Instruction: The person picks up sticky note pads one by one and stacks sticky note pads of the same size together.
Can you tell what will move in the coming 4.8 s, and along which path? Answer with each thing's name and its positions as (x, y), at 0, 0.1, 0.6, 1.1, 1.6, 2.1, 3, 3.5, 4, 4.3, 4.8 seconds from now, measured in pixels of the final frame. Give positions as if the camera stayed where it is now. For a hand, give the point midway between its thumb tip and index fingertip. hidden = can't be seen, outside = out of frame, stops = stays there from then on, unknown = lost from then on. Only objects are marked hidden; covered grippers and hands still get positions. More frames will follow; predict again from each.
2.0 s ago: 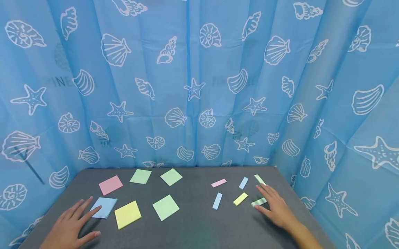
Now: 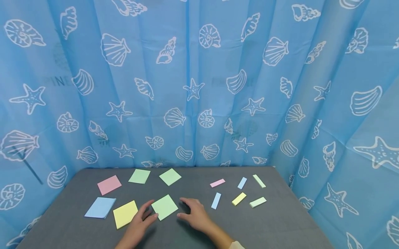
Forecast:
green square sticky note pad: (165, 207) (165, 207) (169, 205) (172, 203) (176, 203) stops
left hand: (159, 206) (161, 205) (170, 204) (175, 202) (178, 202) (173, 201) (173, 201) (174, 201) (173, 201) (173, 200) (170, 189)
right hand: (182, 207) (179, 208) (177, 213) (181, 215) (185, 215) (184, 210) (185, 208) stops

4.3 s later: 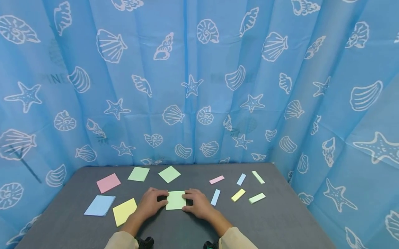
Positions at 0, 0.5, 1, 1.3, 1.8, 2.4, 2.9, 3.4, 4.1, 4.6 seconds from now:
green square sticky note pad: (170, 174) (170, 174) (170, 174) (168, 175) (163, 182) (159, 187) stops
left hand: (172, 198) (169, 187) (170, 184) (169, 186) (163, 193) (161, 194) (162, 192) (162, 192) (163, 192) (156, 189)

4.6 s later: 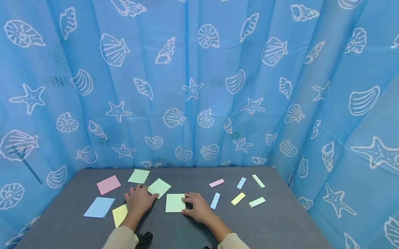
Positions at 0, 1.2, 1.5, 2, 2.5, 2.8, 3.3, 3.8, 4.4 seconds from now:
green square sticky note pad: (159, 188) (159, 185) (160, 188) (165, 195) (170, 199) (173, 202) stops
left hand: (156, 191) (153, 185) (155, 187) (160, 192) (166, 194) (170, 197) (174, 207) (173, 209) (173, 211)

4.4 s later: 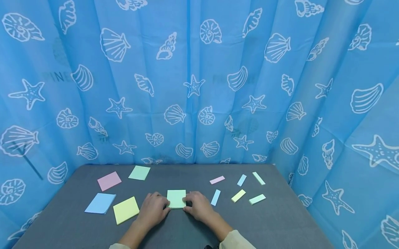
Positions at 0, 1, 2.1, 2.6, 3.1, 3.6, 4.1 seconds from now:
yellow square sticky note pad: (126, 210) (126, 210) (126, 210) (127, 210) (127, 210) (132, 203) (134, 201)
left hand: (174, 208) (174, 207) (152, 204) (140, 209) (136, 216) (140, 207) (140, 201)

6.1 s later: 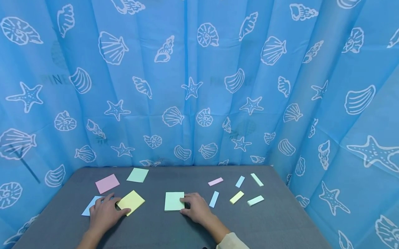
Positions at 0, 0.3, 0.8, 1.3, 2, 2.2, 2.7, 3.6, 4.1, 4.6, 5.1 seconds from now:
yellow square sticky note pad: (131, 203) (131, 202) (133, 202) (139, 197) (160, 198) (163, 201) (167, 200) (174, 200) stops
left hand: (129, 205) (128, 204) (129, 202) (135, 197) (154, 194) (158, 195) (167, 200) (174, 206) (174, 208) (173, 208) (172, 204)

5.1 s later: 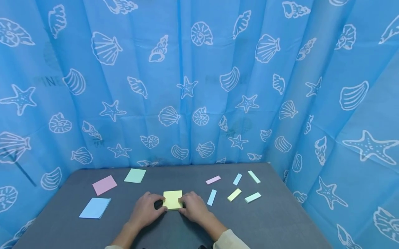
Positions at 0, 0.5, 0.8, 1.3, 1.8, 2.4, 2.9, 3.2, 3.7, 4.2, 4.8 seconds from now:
green square sticky note pad: (135, 176) (135, 176) (135, 176) (136, 176) (137, 176) (139, 182) (140, 189) (141, 192) stops
left hand: (170, 204) (161, 192) (153, 187) (148, 186) (148, 187) (149, 194) (150, 201) (152, 206) (149, 202) (147, 200) (146, 198)

